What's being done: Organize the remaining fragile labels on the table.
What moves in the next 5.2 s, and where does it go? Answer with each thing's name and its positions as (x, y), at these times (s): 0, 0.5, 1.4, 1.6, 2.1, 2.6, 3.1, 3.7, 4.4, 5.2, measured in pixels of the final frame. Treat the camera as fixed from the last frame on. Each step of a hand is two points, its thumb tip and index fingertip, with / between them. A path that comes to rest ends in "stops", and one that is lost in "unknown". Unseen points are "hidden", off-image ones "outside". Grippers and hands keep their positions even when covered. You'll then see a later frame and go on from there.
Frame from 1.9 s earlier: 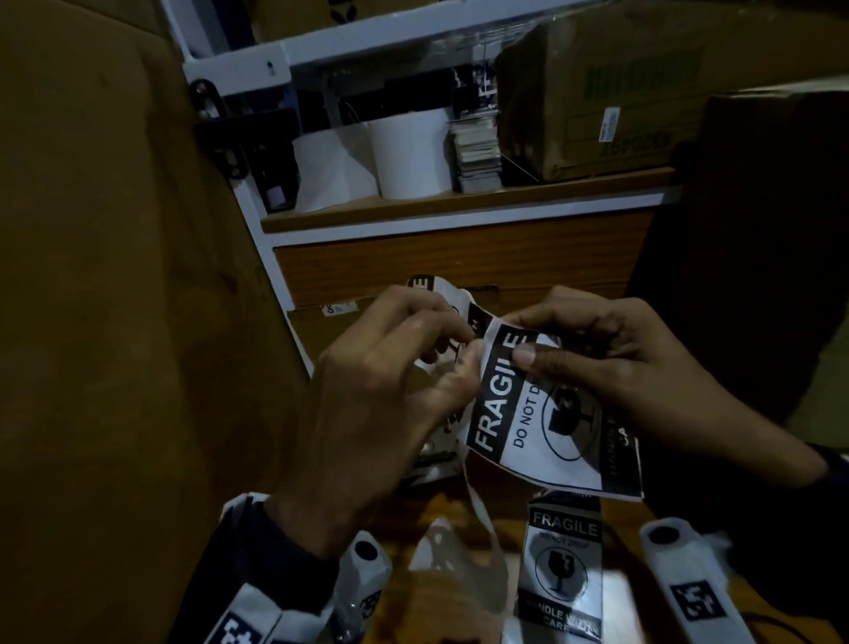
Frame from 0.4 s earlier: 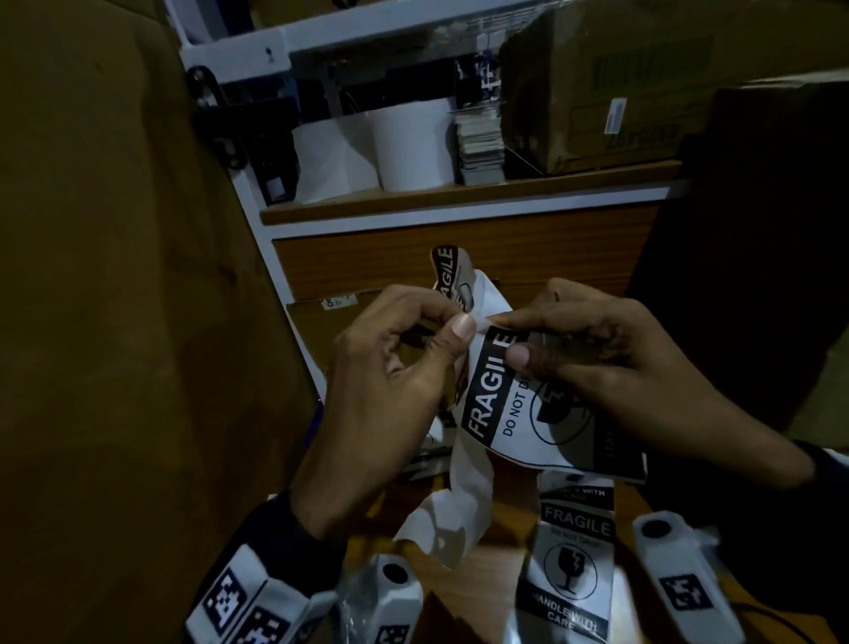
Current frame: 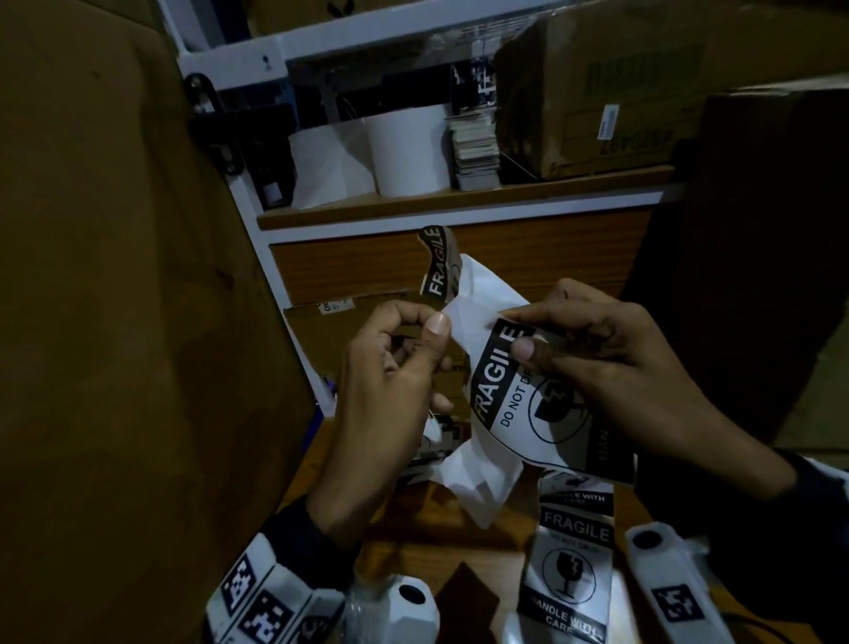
strip of fragile labels: (550, 418) (548, 432) (581, 426) (618, 400) (524, 408) (561, 533) stops
white backing paper strip: (480, 458) (480, 465) (429, 337) (354, 345) (414, 397) (362, 445) (398, 458) (434, 429) (574, 506) (545, 428)
single fragile label: (442, 266) (502, 248) (320, 293) (283, 270) (344, 319) (306, 347) (340, 368) (359, 371) (554, 347) (571, 298)
left hand: (441, 316)/(447, 325) (466, 332)/(483, 323) (327, 307)/(348, 310) (282, 290)/(298, 291) (320, 291)/(315, 286) (276, 319)/(302, 314) (314, 311)/(333, 318) (334, 293)/(366, 313) (463, 268)/(488, 275) (518, 347)/(516, 331)
right hand: (520, 347)/(498, 323) (508, 331)/(503, 328) (588, 287)/(577, 310) (615, 270)/(603, 275) (514, 310)/(507, 291) (498, 386)/(479, 342) (399, 417)/(391, 377) (500, 332)/(491, 309) (581, 327)/(557, 310) (597, 284)/(626, 222)

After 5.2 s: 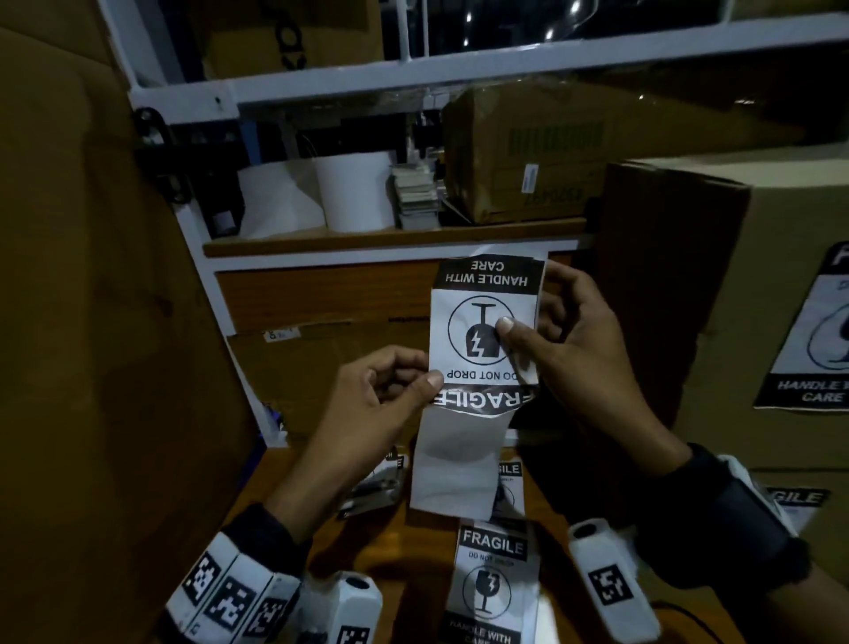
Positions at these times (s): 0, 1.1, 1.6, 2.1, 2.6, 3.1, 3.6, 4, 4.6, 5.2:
white backing paper strip: (458, 451) (402, 446) (385, 477) (370, 453) (369, 459) (364, 441) (298, 466) (276, 560) stops
single fragile label: (483, 332) (456, 402) (411, 409) (374, 419) (404, 391) (448, 380) (474, 374) (468, 397) (524, 388) (521, 445)
small white paper scrap: hidden hidden hidden hidden hidden hidden hidden (433, 371) (355, 358) (292, 429)
left hand: (436, 375)/(435, 361) (405, 407)/(407, 395) (372, 414)/(381, 394) (340, 390)/(340, 387) (331, 384)/(334, 388) (302, 388)/(309, 387) (264, 409)/(274, 419) (361, 378)/(361, 356) (337, 354)/(345, 347) (290, 448)/(286, 433)
right hand: (503, 320)/(529, 267) (489, 363)/(489, 364) (432, 387)/(429, 384) (387, 411)/(390, 360) (448, 336)/(449, 358) (524, 312)/(520, 327) (530, 329)/(524, 349) (522, 350)/(515, 363) (602, 356)/(590, 369) (595, 407)/(586, 408)

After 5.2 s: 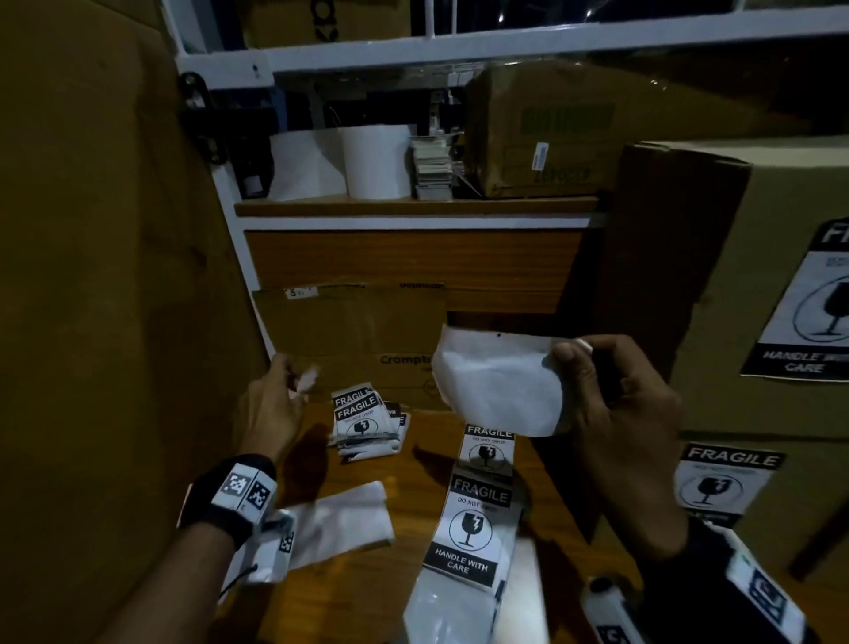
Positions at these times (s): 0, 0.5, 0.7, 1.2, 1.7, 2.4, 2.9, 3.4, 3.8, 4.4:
single fragile label: (501, 380) (524, 487) (530, 490) (572, 562) outside outside outside outside outside outside
small white paper scrap: (306, 380) (320, 417) (325, 432) (338, 468) stops
left hand: (305, 390)/(302, 376) (378, 403)/(381, 427) (481, 441)/(477, 442) (501, 459)/(485, 420) outside outside outside outside outside outside
right hand: (565, 349)/(560, 352) (581, 460)/(586, 451) (585, 513)/(598, 483) outside outside outside outside outside outside outside

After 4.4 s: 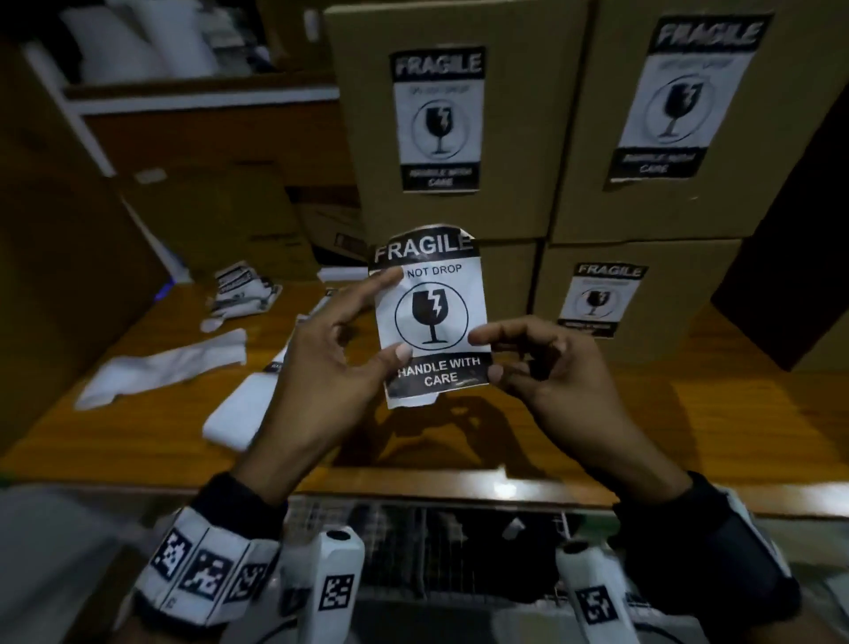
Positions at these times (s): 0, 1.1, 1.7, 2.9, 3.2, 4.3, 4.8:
single fragile label: (430, 313) outside outside hidden hidden hidden hidden
left hand: (416, 349)/(404, 266) outside outside outside outside (229, 346)/(232, 334) (227, 313)/(228, 308)
right hand: (495, 371)/(479, 340) outside outside outside outside (307, 307)/(313, 299) (328, 316)/(334, 294)

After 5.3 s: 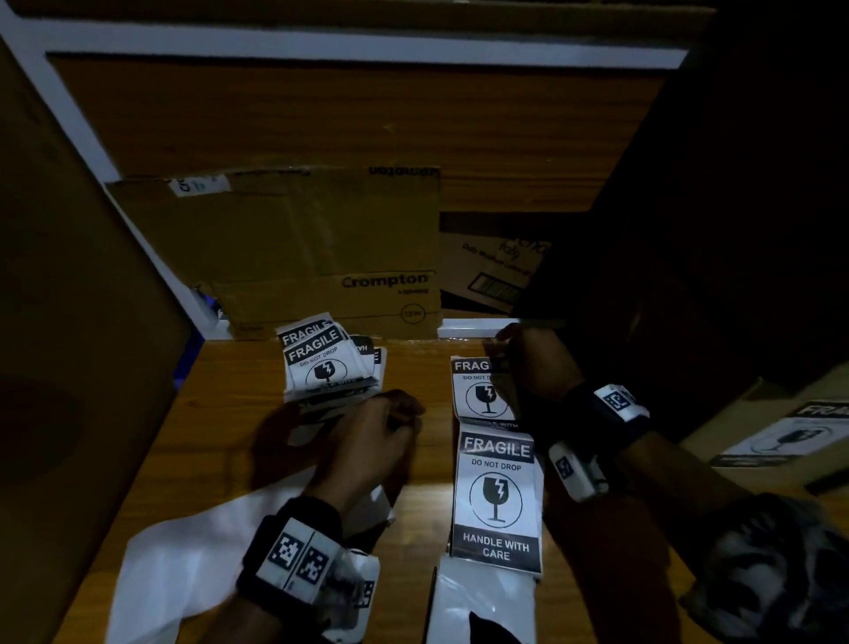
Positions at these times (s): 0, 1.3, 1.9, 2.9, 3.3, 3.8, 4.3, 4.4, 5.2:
strip of fragile labels: (494, 438) (512, 397) (557, 400) (550, 403) (552, 380) (563, 359) (552, 368) (553, 364) (575, 375)
left hand: (418, 422)/(428, 414) (474, 380)/(474, 338) (492, 381)/(513, 326) (523, 404)/(537, 312) (535, 391)/(552, 312) (532, 359)/(556, 289) (514, 352)/(527, 327) (508, 347)/(517, 315) (505, 333)/(510, 334)
right hand: (496, 361)/(491, 348) (591, 260)/(600, 244) (543, 389)/(537, 350) (575, 387)/(568, 317) (575, 381)/(573, 308) (577, 354)/(576, 312) (582, 320)/(578, 316) (590, 318)/(579, 313) (609, 288)/(575, 307)

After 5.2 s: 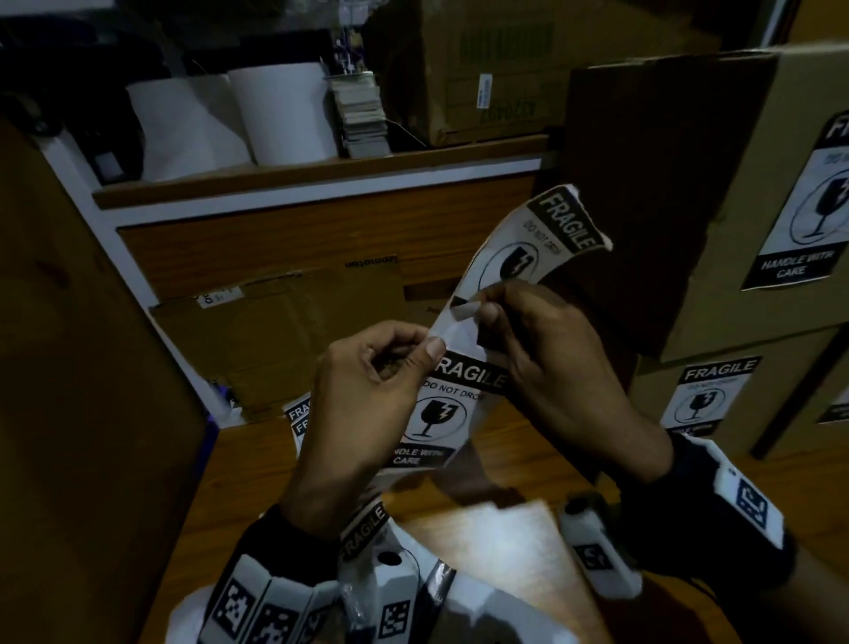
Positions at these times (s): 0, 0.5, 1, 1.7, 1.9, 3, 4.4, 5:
strip of fragile labels: (464, 345) (438, 342) (445, 361) (451, 373) (472, 370) (457, 408) (480, 424) (443, 417)
left hand: (437, 341)/(440, 341) (426, 331)/(439, 335) (451, 377)/(444, 378) (454, 393)/(459, 367) (474, 386)/(467, 379) (430, 354)/(439, 362) (436, 382)/(447, 378) (421, 361)/(423, 354)
right hand: (485, 303)/(476, 319) (472, 331)/(465, 322) (480, 353)/(489, 347) (475, 345)/(467, 312) (476, 337)/(475, 329) (494, 357)/(485, 354) (511, 340)/(509, 356) (498, 334)/(468, 327)

